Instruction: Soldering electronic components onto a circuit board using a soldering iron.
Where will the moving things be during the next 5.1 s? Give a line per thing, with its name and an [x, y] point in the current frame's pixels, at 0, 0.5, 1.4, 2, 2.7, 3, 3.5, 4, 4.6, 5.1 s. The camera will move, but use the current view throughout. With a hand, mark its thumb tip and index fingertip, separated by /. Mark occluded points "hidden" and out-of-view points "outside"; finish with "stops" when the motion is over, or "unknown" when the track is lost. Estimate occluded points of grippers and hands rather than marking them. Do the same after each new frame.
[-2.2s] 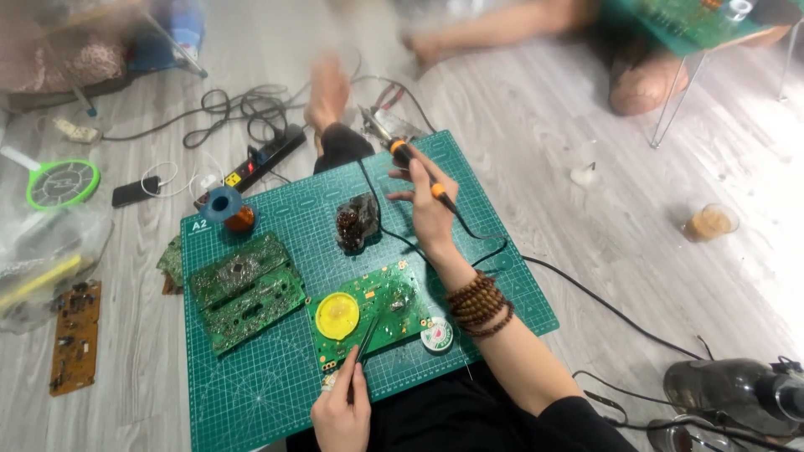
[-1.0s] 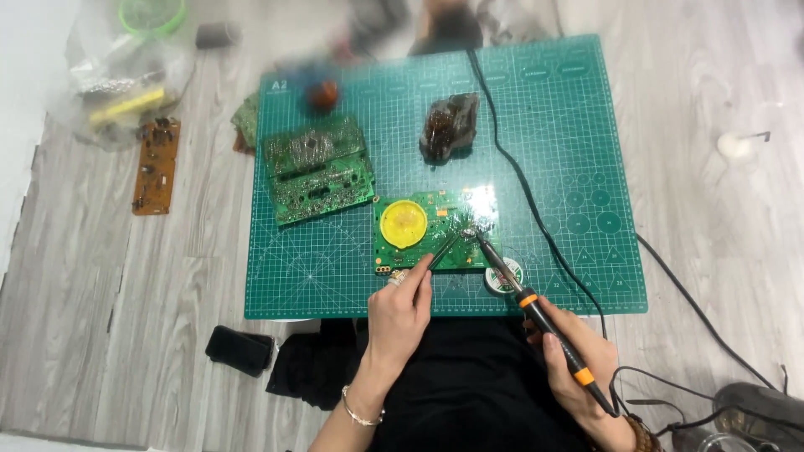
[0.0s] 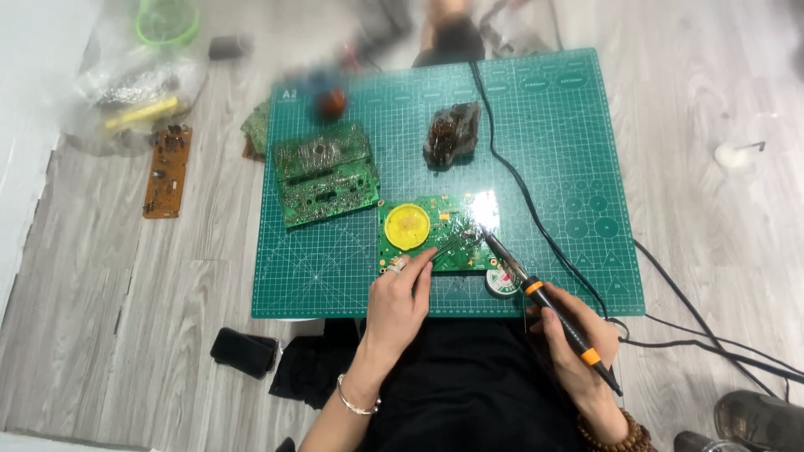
black and orange soldering iron: [546, 305] [544, 306] [557, 303] [554, 297] [569, 291] [567, 294] [566, 287] stops
left hand: [428, 267]/[434, 249] [429, 262]/[433, 246] [429, 260]/[433, 246] [433, 256]/[433, 244] [433, 254]/[434, 244] [436, 250]/[438, 249] stops
right hand: [544, 313]/[549, 283] [543, 316]/[542, 288] [562, 312]/[556, 287] [558, 304]/[553, 279] [583, 294]/[571, 276] [584, 292]/[567, 278] [581, 286]/[565, 275] [585, 282]/[566, 271] [584, 280]/[565, 267] [589, 283]/[570, 271]

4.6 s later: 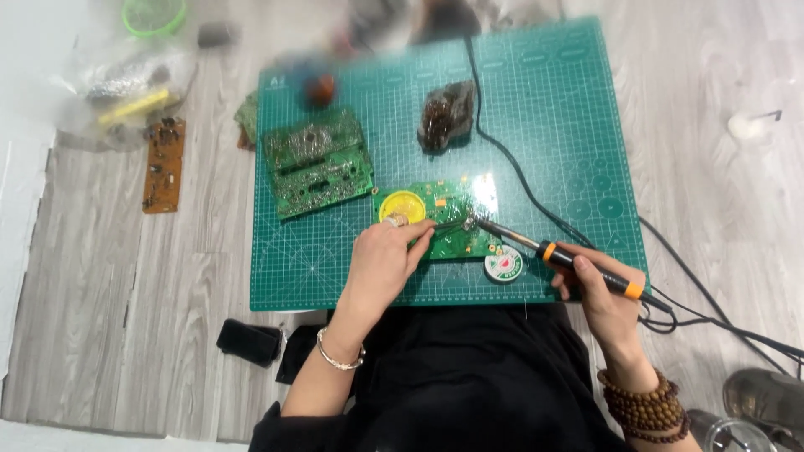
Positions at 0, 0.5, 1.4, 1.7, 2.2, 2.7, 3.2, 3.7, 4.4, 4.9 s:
black and orange soldering iron: [563, 257] [568, 260] [569, 258] [570, 260] [567, 261] [568, 262] [563, 269] [553, 277] [529, 305] [530, 302]
right hand: [582, 255]/[563, 242] [587, 258]/[569, 246] [585, 259]/[568, 245] [589, 259]/[568, 247] [584, 262]/[566, 248] [584, 261]/[569, 249] [576, 268]/[560, 256] [566, 278]/[549, 264] [525, 313]/[531, 290] [525, 309]/[529, 284]

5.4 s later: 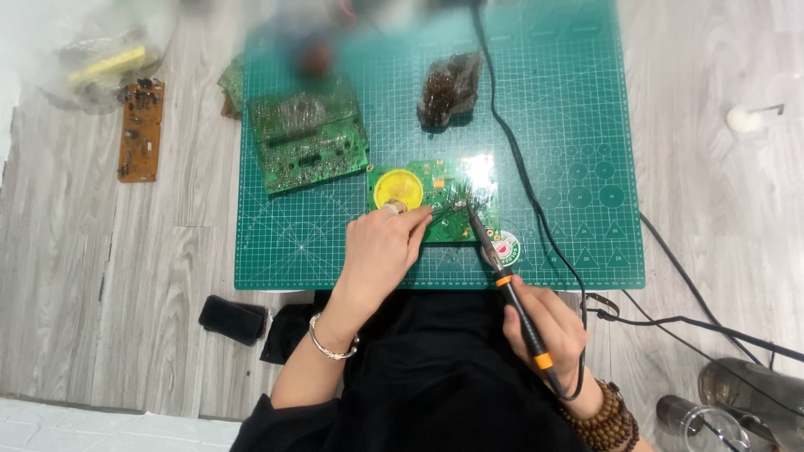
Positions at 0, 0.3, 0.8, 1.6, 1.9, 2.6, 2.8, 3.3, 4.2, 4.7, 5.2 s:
black and orange soldering iron: [513, 299] [505, 301] [501, 292] [528, 292] [521, 294] [526, 292] [529, 288] [533, 286] [541, 280] [545, 278] [545, 285]
right hand: [507, 302]/[515, 281] [503, 301]/[511, 282] [497, 292]/[506, 271] [525, 296]/[528, 276] [518, 296]/[523, 277] [522, 294]/[526, 277] [525, 291]/[530, 270] [528, 288]/[533, 267] [546, 285]/[538, 263] [550, 282]/[540, 263] [550, 289]/[542, 267]

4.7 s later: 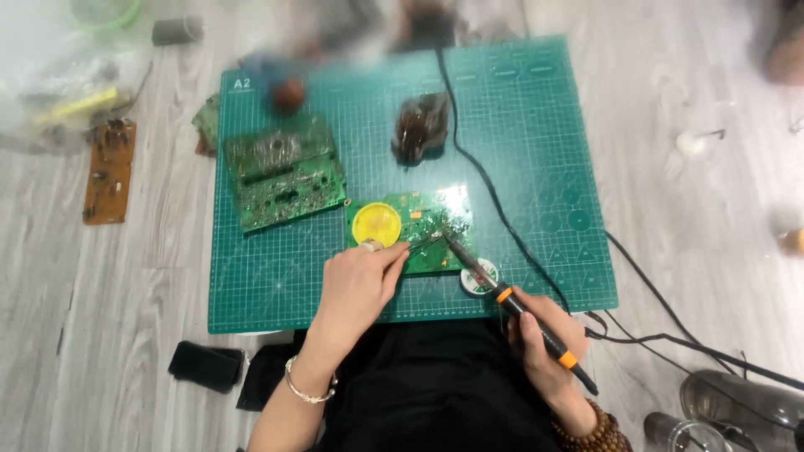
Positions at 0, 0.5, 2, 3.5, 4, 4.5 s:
black and orange soldering iron: [518, 309] [519, 316] [467, 169] [507, 303] [501, 315] [496, 318]
right hand: [523, 313]/[512, 294] [523, 320]/[515, 299] [468, 157]/[458, 150] [509, 306]/[506, 288] [499, 317]/[498, 297] [496, 321]/[496, 304]

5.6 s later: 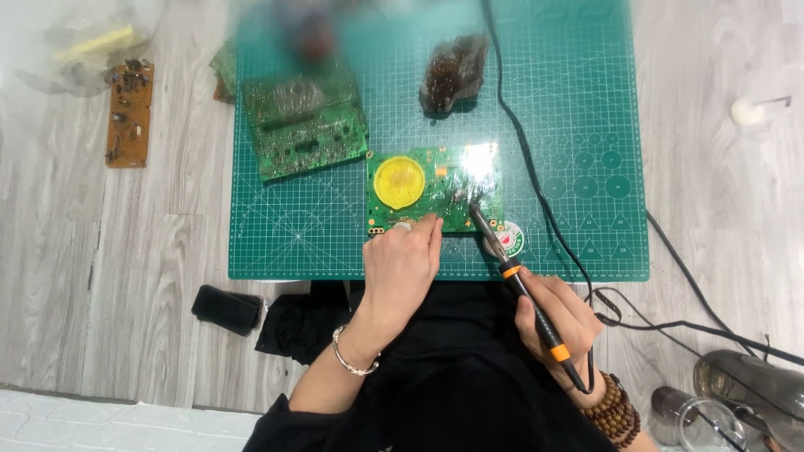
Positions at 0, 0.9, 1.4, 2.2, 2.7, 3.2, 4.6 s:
black and orange soldering iron: [521, 289] [520, 283] [519, 286] [527, 127] [515, 93] [531, 100] [538, 260]
left hand: [434, 223]/[428, 216] [434, 222]/[428, 216] [433, 223]/[429, 214] [436, 215]/[430, 211] [436, 214]/[430, 208] [433, 222]/[433, 210] [414, 226]/[422, 209]
right hand: [520, 292]/[524, 275] [518, 287]/[523, 269] [518, 289]/[521, 271] [534, 121]/[525, 110] [518, 72]/[505, 79] [535, 89]/[522, 84] [545, 262]/[540, 245]

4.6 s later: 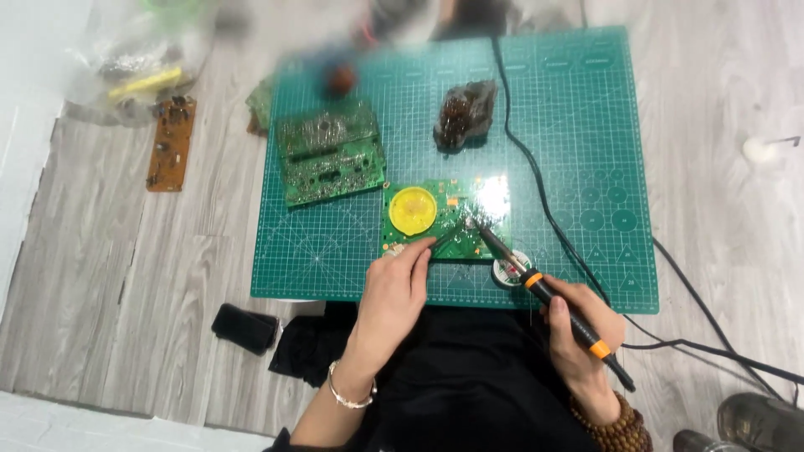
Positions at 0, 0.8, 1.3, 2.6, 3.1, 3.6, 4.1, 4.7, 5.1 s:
black and orange soldering iron: [545, 294] [519, 311] [511, 306] [525, 306] [524, 310] [528, 326] [526, 317] [521, 322] [526, 325]
black tweezers: [445, 237] [451, 237] [449, 235] [455, 237] stops
left hand: [425, 257]/[433, 241] [435, 264]/[441, 239] [436, 265]/[441, 237] [442, 265]/[445, 239] [451, 255]/[454, 239] [452, 257]/[454, 239] stops
right hand: [552, 296]/[547, 279] [515, 314]/[524, 298] [506, 311]/[515, 301] [520, 310]/[529, 296] [521, 314]/[524, 302] [525, 331]/[527, 315] [524, 321]/[526, 306] [515, 324]/[524, 311] [519, 327]/[530, 315]

